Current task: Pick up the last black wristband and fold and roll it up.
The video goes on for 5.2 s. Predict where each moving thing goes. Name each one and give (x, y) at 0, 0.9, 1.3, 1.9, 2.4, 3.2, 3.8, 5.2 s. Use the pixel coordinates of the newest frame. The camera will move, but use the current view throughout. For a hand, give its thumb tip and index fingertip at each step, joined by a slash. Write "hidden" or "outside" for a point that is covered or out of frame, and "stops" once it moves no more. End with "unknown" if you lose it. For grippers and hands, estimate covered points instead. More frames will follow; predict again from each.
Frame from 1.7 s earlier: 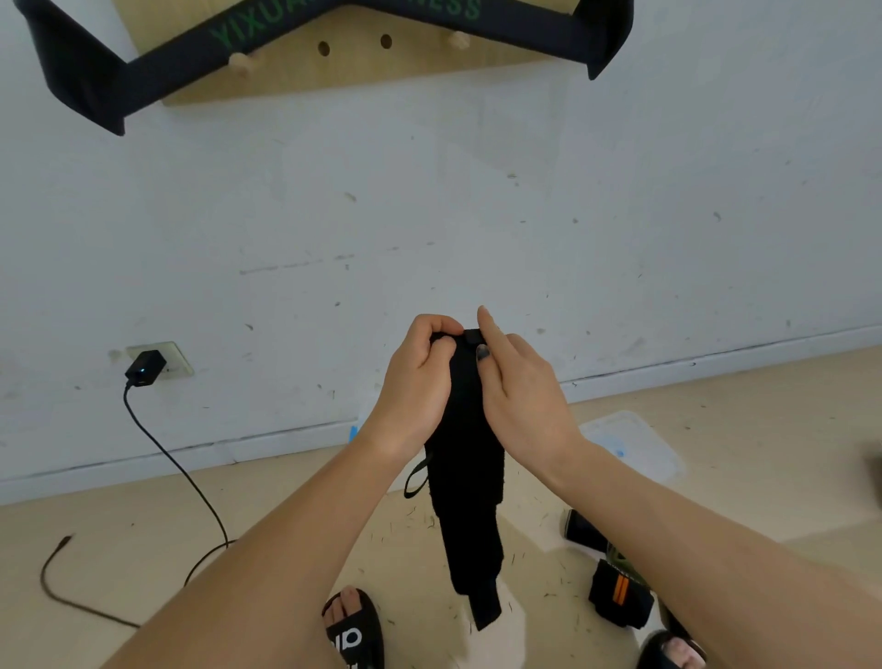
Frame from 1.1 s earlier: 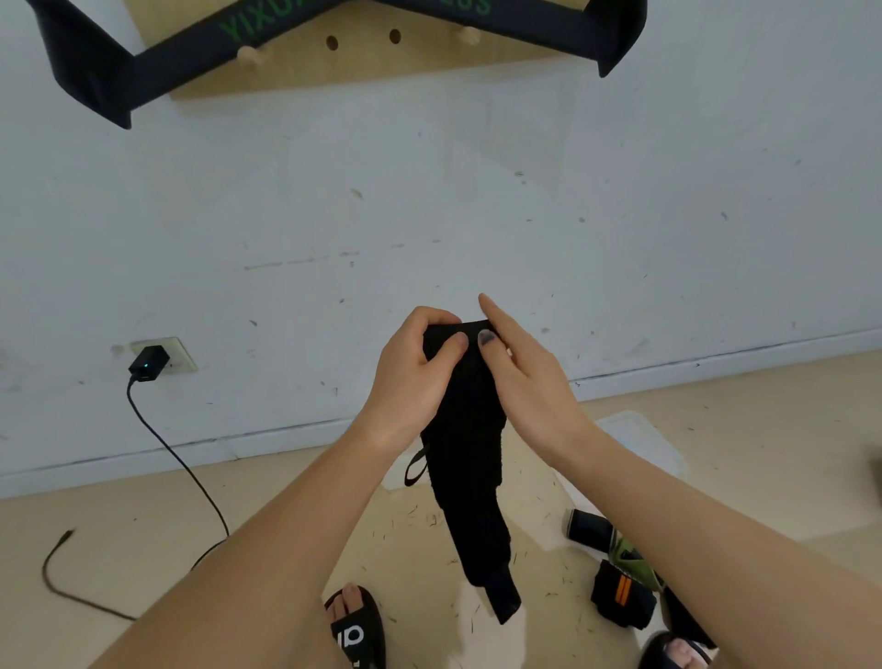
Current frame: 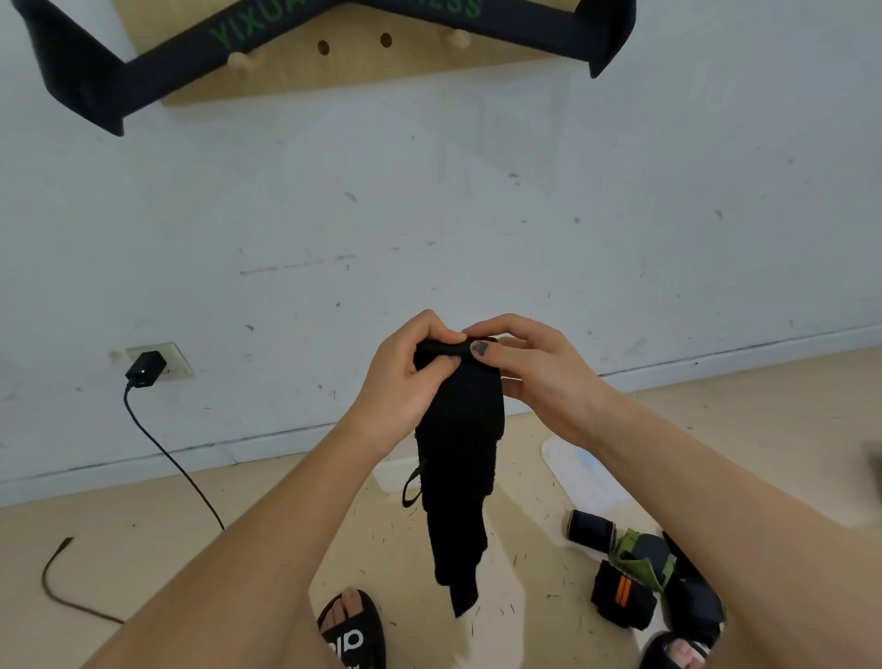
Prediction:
black XTEP wristband: (459, 439) (460, 443) (474, 429) (453, 439) (463, 432) (455, 441) (477, 407) (454, 425)
left hand: (452, 357)/(461, 351) (456, 352)/(465, 341) (449, 358)/(463, 342) (447, 347)/(452, 325) (455, 347)/(456, 329) (448, 351)/(460, 336) (403, 350)/(430, 343) (453, 361)/(452, 331)
right hand: (478, 349)/(463, 341) (480, 355)/(468, 338) (477, 344)/(462, 340) (480, 335)/(463, 348) (479, 334)/(463, 340) (474, 338)/(462, 350) (504, 304)/(481, 320) (478, 326)/(459, 326)

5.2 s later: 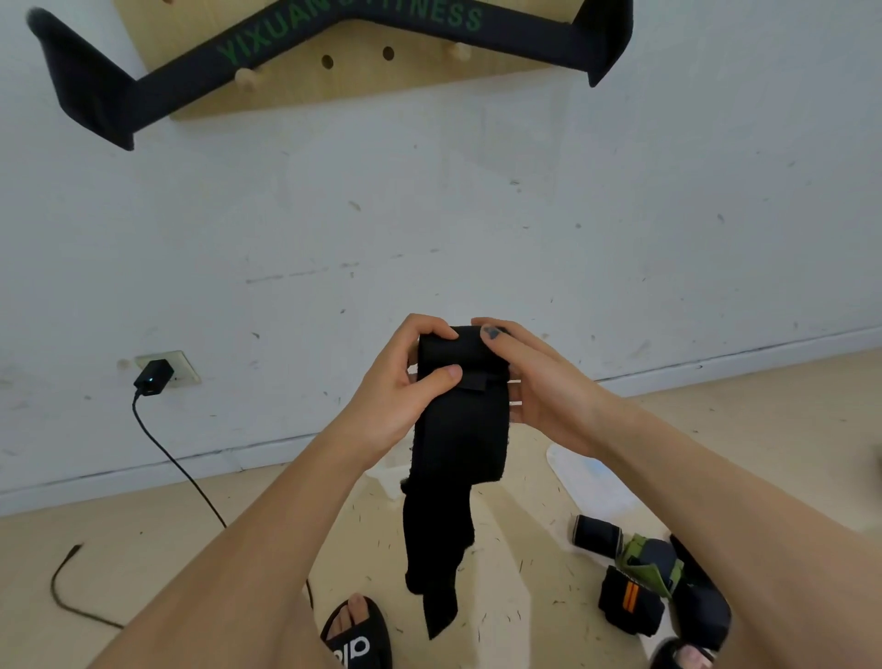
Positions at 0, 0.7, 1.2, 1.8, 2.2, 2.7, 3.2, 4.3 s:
black XTEP wristband: (459, 430) (468, 434) (459, 435) (472, 436) (471, 433) (464, 430) (441, 405) (458, 423)
left hand: (457, 367)/(456, 338) (463, 370)/(461, 322) (440, 352)/(451, 342) (463, 347)/(454, 333) (462, 362)/(456, 326) (453, 353)/(452, 333) (439, 343)/(438, 325) (456, 364)/(455, 332)
right hand: (481, 333)/(463, 333) (476, 353)/(472, 329) (469, 366)/(464, 330) (478, 336)/(468, 339) (473, 359)/(470, 331) (471, 351)/(463, 335) (526, 291)/(518, 287) (468, 340)/(460, 339)

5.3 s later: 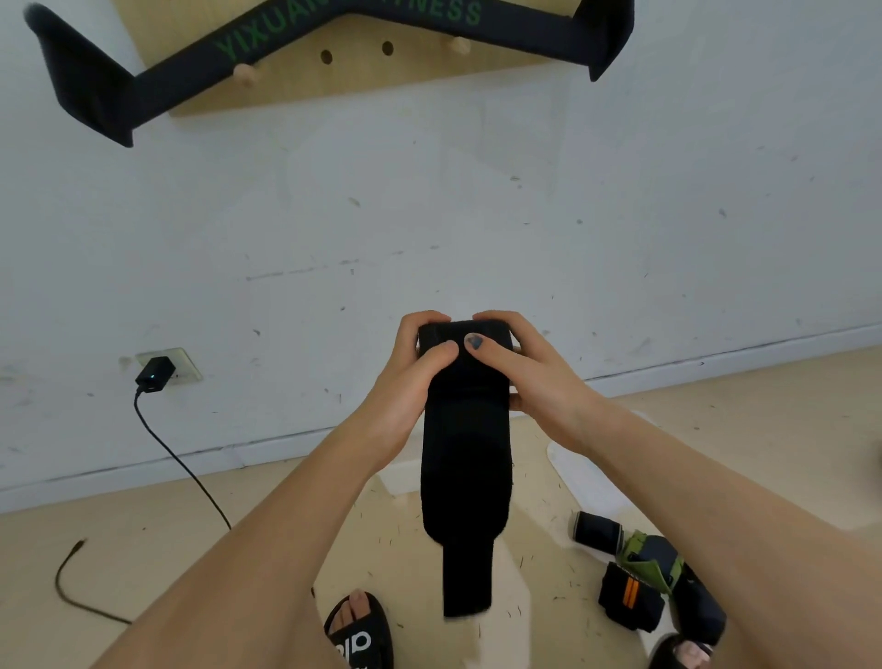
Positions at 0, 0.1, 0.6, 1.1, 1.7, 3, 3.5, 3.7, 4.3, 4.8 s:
black XTEP wristband: (466, 414) (464, 414) (462, 407) (463, 391) (461, 387) (424, 356) (463, 384) (480, 391) (482, 400) (485, 416)
left hand: (456, 344)/(455, 321) (454, 351)/(455, 320) (453, 329)/(455, 331) (451, 375)/(450, 337) (452, 358)/(447, 337) (415, 338)/(407, 324) (463, 367)/(462, 353) (472, 369)/(482, 364) (466, 354)/(493, 369) (483, 371)/(481, 380)
right hand: (470, 334)/(467, 323) (471, 329)/(462, 330) (467, 342)/(468, 318) (471, 342)/(464, 340) (468, 343)/(462, 340) (476, 379)/(466, 359) (499, 352)/(488, 347) (504, 330)/(501, 347) (500, 349)/(496, 365) (503, 369)/(502, 355)

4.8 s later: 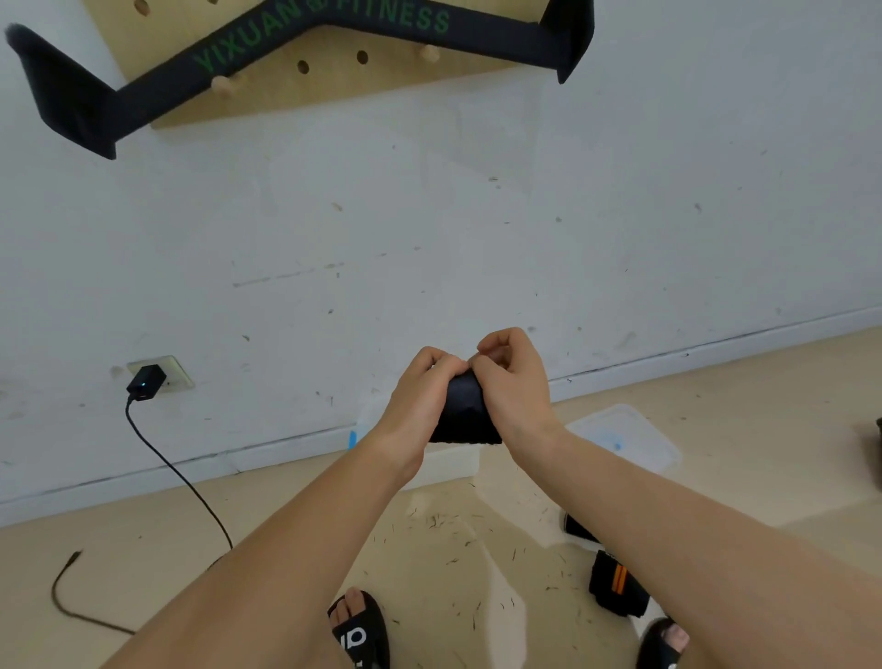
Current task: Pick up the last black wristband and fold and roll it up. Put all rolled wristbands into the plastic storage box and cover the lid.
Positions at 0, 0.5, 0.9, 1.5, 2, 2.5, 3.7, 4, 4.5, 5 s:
black XTEP wristband: (464, 408) (517, 431) (530, 450) (561, 498) (545, 504) (475, 439) (416, 449) (413, 445) (393, 443) (393, 443)
green and black wristband: (636, 547) (636, 547) (636, 547) (636, 547) (630, 537) (573, 423) (444, 432) (440, 429) (460, 418) (460, 418)
black wristband with orange stripes: (619, 585) (619, 585) (619, 585) (619, 585) (619, 585) (619, 585) (619, 585) (619, 585) (619, 585) (580, 533)
left hand: (460, 364)/(459, 374) (538, 397)/(543, 408) (556, 435)/(536, 423) (585, 495)/(558, 470) (564, 502)/(555, 485) (483, 443)/(475, 421) (405, 452)/(415, 428) (397, 450)/(407, 423) (458, 421)/(454, 403) (593, 551)/(573, 518)
right hand: (481, 363)/(479, 349) (547, 376)/(541, 378) (578, 396)/(579, 409) (638, 533)/(641, 517) (633, 548)/(630, 524) (576, 434)/(576, 408) (452, 430)/(444, 415) (449, 427)/(443, 415) (506, 386)/(506, 377) (664, 559)/(692, 529)

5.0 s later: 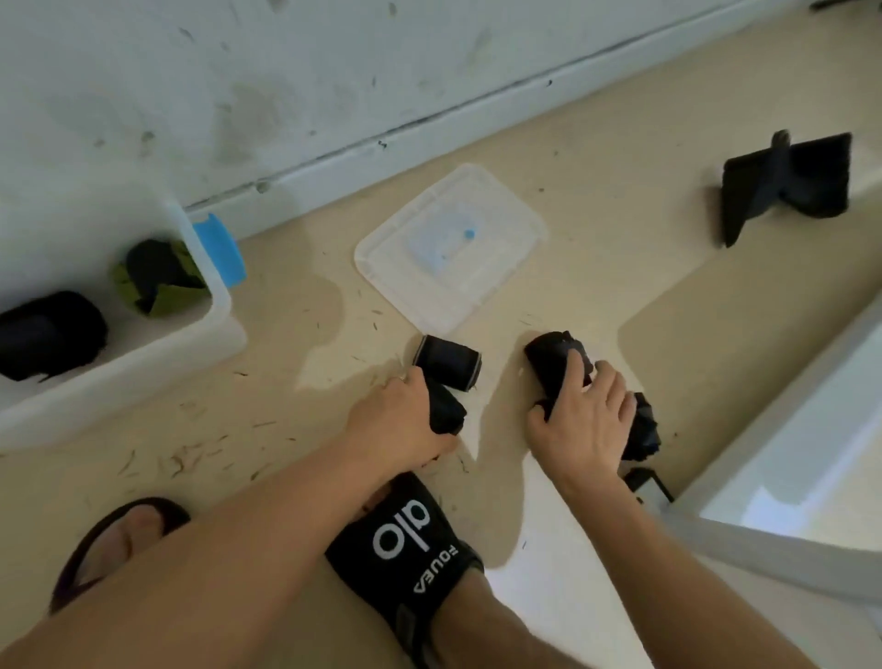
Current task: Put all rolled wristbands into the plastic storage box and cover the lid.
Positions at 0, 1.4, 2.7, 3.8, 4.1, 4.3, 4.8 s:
black wristband with orange stripes: (436, 410) (63, 308) (50, 379) stops
rolled black wristband: (558, 364) (105, 278) (177, 320) stops
rolled black wristband: (570, 430) (570, 430) (570, 430) (544, 368) (546, 337) (506, 261) outside
rolled black wristband: (637, 426) (637, 426) (637, 426) (587, 378) (592, 337) (555, 252) (73, 160)
left hand: (459, 439)/(423, 391) (40, 363)/(40, 269) (413, 360)/(425, 330) (523, 374)/(564, 345) (536, 354)/(556, 314) (503, 296)/(506, 235) outside
right hand: (545, 410)/(577, 361) (128, 290)/(83, 243) (562, 336)/(573, 298) (575, 391)/(602, 354) (572, 359)/(608, 325) (532, 278)/(571, 238) (109, 204)/(68, 120)

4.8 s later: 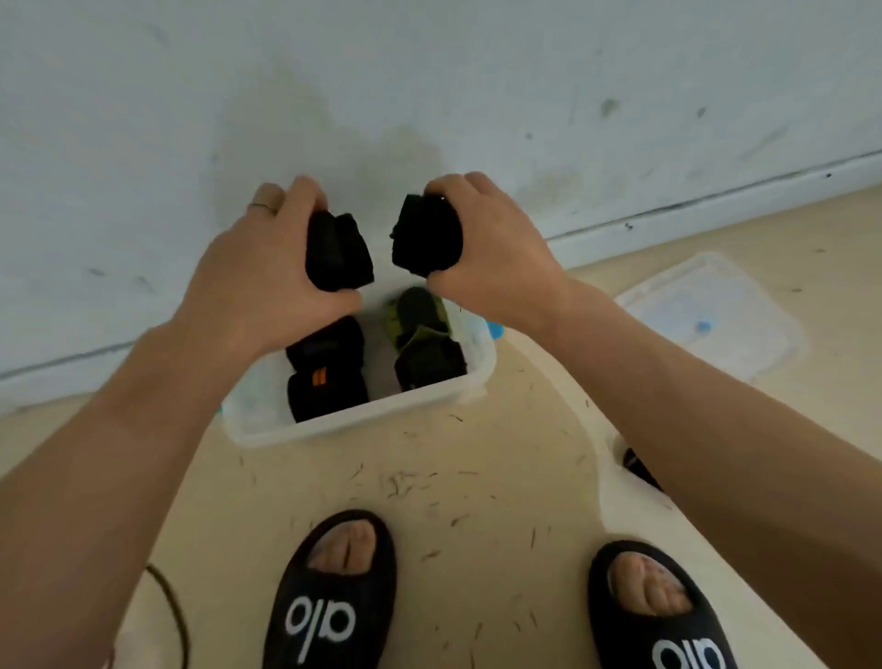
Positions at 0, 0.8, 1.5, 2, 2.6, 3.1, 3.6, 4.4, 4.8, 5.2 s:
small black wristband with pale edges: (641, 468) (643, 466) (644, 464) (504, 296) (410, 353) (406, 368) (405, 373) (442, 366) stops
rolled black wristband: (338, 251) (327, 348) (292, 356) stops
rolled black wristband: (427, 234) (396, 334) (417, 316) stops
clear plastic lid with blue handle: (696, 327) (696, 327) (696, 327) (696, 327) (696, 327) (696, 327) (696, 327) (685, 335) (694, 297) (682, 174)
left hand: (355, 300)/(323, 225) (330, 377)/(327, 301) (615, 447)/(635, 419) (454, 302)/(470, 272) (412, 361)/(403, 341) (420, 355)/(378, 344) (418, 360)/(384, 333) (582, 397)/(583, 358) (588, 353)/(564, 310) (487, 203)/(422, 202)
right hand: (438, 271)/(428, 202) (414, 352)/(390, 299) (650, 497)/(661, 456) (507, 340)/(506, 283) (427, 359)/(417, 350) (424, 354)/(407, 351) (424, 360)/(423, 369) (628, 415)/(621, 396) (696, 340)/(689, 341) outside

